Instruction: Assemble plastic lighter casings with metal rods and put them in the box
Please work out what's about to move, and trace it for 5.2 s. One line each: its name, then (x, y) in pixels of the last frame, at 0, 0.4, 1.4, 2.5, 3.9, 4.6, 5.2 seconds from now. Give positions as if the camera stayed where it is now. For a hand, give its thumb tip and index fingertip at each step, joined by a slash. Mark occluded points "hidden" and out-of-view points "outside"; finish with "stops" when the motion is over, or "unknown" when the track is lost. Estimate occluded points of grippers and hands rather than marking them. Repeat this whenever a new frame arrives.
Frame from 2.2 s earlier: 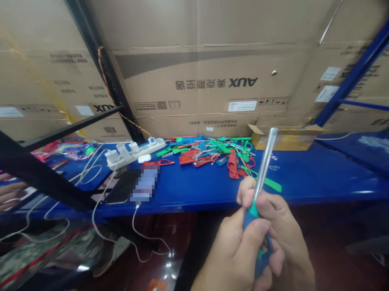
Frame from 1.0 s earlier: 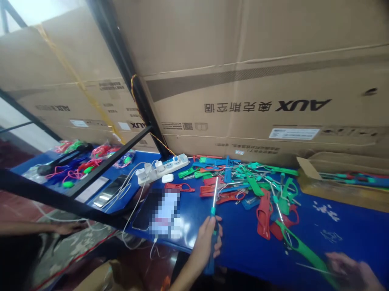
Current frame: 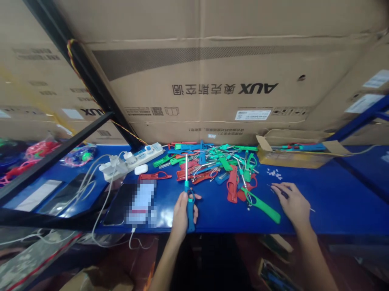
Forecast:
thin metal rod tool: (307, 207) (305, 205) (307, 213) (306, 214) (322, 230) (300, 202) (311, 210)
left hand: (188, 191)/(194, 191) (190, 191)/(200, 198) (192, 194)/(198, 195) (192, 194)/(199, 194) (192, 194)/(200, 197) (191, 194)/(195, 196) (193, 197)/(188, 201)
right hand: (275, 186)/(272, 185) (269, 186)/(267, 186) (271, 188)/(269, 187) (275, 187)/(275, 186) (286, 194)/(284, 193) (268, 185)/(265, 186) (270, 188)/(269, 189)

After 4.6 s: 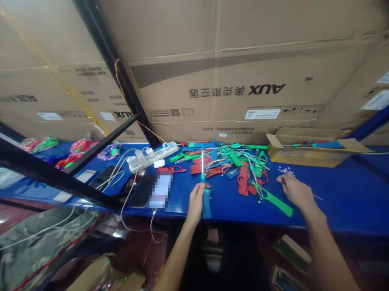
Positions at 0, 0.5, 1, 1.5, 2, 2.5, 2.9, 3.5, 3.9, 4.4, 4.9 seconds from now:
thin metal rod tool: (315, 196) (327, 205) (287, 209) (245, 214) (247, 221) (248, 228) (249, 233) (250, 231) (249, 228) (247, 222) (231, 193)
left hand: (205, 182)/(209, 187) (207, 186)/(202, 191) (201, 191)/(196, 196) (215, 202)/(214, 189) (209, 196)/(211, 186) stops
right hand: (281, 180)/(277, 182) (282, 184)/(282, 184) (275, 181)/(275, 184) (231, 189)/(230, 188) (225, 194)/(223, 194) (224, 197)/(223, 197) (224, 200)/(223, 199) (223, 200)/(223, 201) (223, 199)/(221, 197) (228, 193)/(226, 189) (243, 182)/(248, 176)

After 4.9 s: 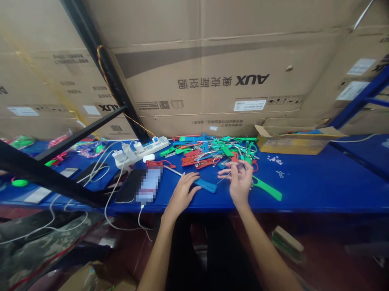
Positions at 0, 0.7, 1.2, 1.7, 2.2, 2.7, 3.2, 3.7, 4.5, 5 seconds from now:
left hand: (200, 186)/(201, 178) (200, 186)/(201, 178) (200, 186)/(201, 178) (201, 187)/(202, 179) (201, 187)/(202, 178) (201, 187)/(202, 178) (201, 187)/(203, 178) (201, 188)/(202, 178) (204, 192)/(207, 183) (204, 192)/(207, 183)
right hand: (232, 167)/(237, 162) (226, 173)/(233, 167) (223, 175)/(229, 165) (218, 177)/(221, 163) (222, 175)/(225, 165) (219, 173)/(221, 164) (216, 176)/(217, 168) (221, 177)/(219, 168) (220, 178)/(221, 171) (225, 178)/(224, 169)

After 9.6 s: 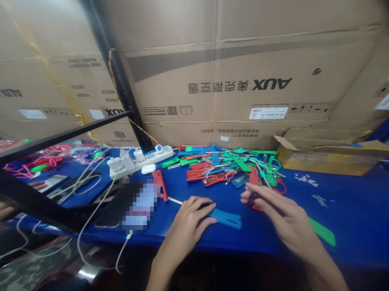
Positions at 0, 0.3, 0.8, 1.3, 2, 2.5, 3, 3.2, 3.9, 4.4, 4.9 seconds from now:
blue lighter with metal nozzle: (208, 212) (208, 211) (210, 212) (212, 211) (211, 188) (208, 196) (216, 203) (229, 201) (194, 192) (183, 196) (184, 194)
left hand: (216, 219)/(220, 206) (216, 219)/(221, 204) (215, 220)/(217, 200) (213, 217)/(215, 204) (215, 197)/(209, 182) (210, 188)/(217, 191) (220, 195)/(221, 191) (225, 193)/(234, 211) (197, 191)/(212, 204) (190, 196)/(201, 210) (192, 192)/(199, 210)
right hand: (255, 200)/(243, 186) (244, 202)/(246, 196) (265, 199)/(269, 193) (261, 198)/(262, 193) (235, 207)/(233, 201) (232, 216)/(229, 212) (224, 226)/(225, 223) (223, 228)/(229, 221) (231, 214)/(229, 205) (229, 213)/(228, 209) (228, 213)/(227, 211)

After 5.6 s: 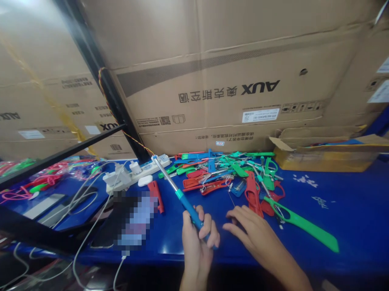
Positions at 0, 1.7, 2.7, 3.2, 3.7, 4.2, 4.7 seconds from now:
blue lighter with metal nozzle: (186, 204) (330, 140) stops
blue lighter casing half: (198, 156) (198, 156) (198, 156) (198, 156) (205, 155) (204, 151) (234, 179)
left hand: (194, 202)/(201, 220) (221, 210)/(230, 221) (217, 174)/(218, 172) (217, 174)/(218, 170) (204, 162)/(206, 161) (198, 152)/(195, 157) (230, 174)/(226, 178)
right hand: (225, 226)/(225, 222) (328, 116)/(336, 121) (240, 175)/(239, 174) (240, 176)/(242, 174) (239, 174)/(241, 175) (239, 174)/(235, 168) (240, 179)/(236, 182)

